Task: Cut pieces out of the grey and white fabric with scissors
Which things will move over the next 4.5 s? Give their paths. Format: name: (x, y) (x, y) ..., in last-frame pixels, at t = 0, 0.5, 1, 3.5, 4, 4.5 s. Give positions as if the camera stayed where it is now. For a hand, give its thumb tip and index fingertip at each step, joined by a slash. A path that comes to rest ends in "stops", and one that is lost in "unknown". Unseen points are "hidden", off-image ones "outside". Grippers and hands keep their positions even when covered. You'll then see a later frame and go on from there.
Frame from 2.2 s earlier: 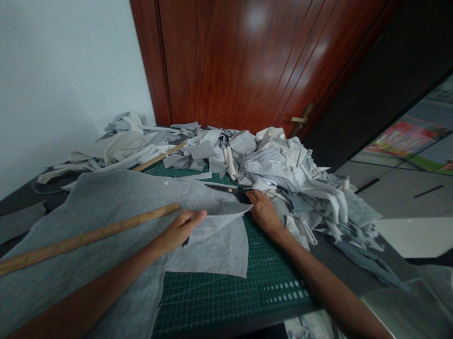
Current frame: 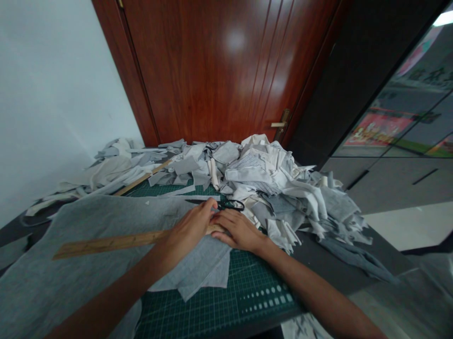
wooden ruler: (145, 239) (212, 183) (194, 281) hidden hidden (223, 209)
left hand: (212, 216)/(216, 214) (238, 226)/(238, 231) (240, 250)/(236, 257) (236, 253)/(233, 262) (238, 255)/(234, 263) (238, 257)/(236, 262)
right hand: (211, 237)/(208, 225) (238, 199)/(234, 205) (239, 230)/(251, 235) unknown

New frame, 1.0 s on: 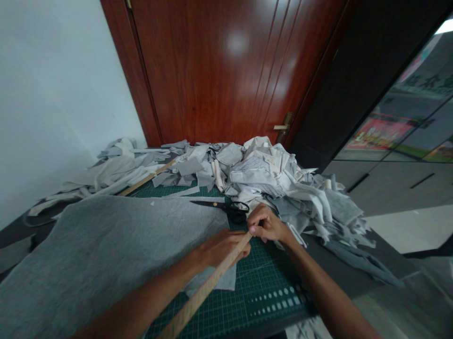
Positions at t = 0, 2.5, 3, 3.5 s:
wooden ruler: (211, 282) hidden hidden (236, 211)

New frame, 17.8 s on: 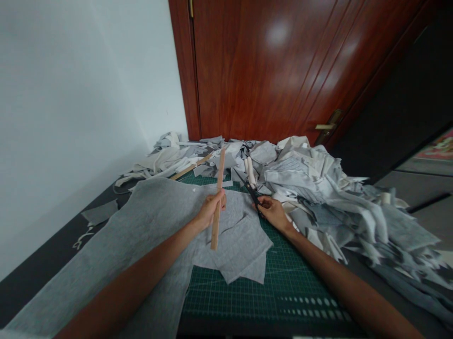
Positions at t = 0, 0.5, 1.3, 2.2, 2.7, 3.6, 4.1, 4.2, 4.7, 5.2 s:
black tailor's scissors: (252, 193) (252, 192) (256, 189) (259, 183) (259, 183) (249, 189) (252, 188) (253, 187) (254, 187) (249, 190)
wooden ruler: (218, 200) (227, 207) (224, 195) (225, 197) (227, 196) (226, 199) (225, 198) (224, 197) (218, 198) (218, 199)
left hand: (226, 187)/(216, 206) (232, 197)/(227, 209) (233, 200)/(232, 190) (233, 202)/(235, 191) (234, 202)/(235, 192) (236, 203)/(230, 188) (233, 197)/(231, 197) (231, 195)/(228, 197) (226, 190)/(224, 193) (228, 194)/(229, 193)
right hand: (254, 205)/(255, 205) (254, 205)/(255, 206) (256, 201)/(257, 201) (258, 200)/(263, 196) (258, 201)/(262, 196) (254, 207)/(254, 202) (254, 206)/(256, 200) (254, 206)/(257, 200) (252, 209)/(259, 197) (250, 213)/(253, 198)

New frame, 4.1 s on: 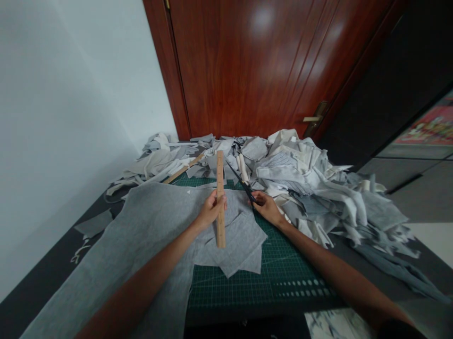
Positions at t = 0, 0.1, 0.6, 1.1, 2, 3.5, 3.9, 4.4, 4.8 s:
black tailor's scissors: (245, 186) (246, 185) (247, 185) (242, 188) (234, 197) (249, 179) stops
wooden ruler: (220, 199) (218, 198) (213, 199) (213, 199) (213, 201) (219, 206) stops
left hand: (228, 197)/(225, 196) (225, 195)/(222, 197) (220, 191)/(219, 193) (222, 194)/(224, 192) (220, 201)/(221, 206) (226, 205)/(227, 204) stops
right hand: (248, 203)/(250, 197) (248, 203)/(251, 197) (247, 206)/(252, 194) (245, 210)/(247, 196) (243, 214)/(243, 200) (250, 201)/(253, 196) stops

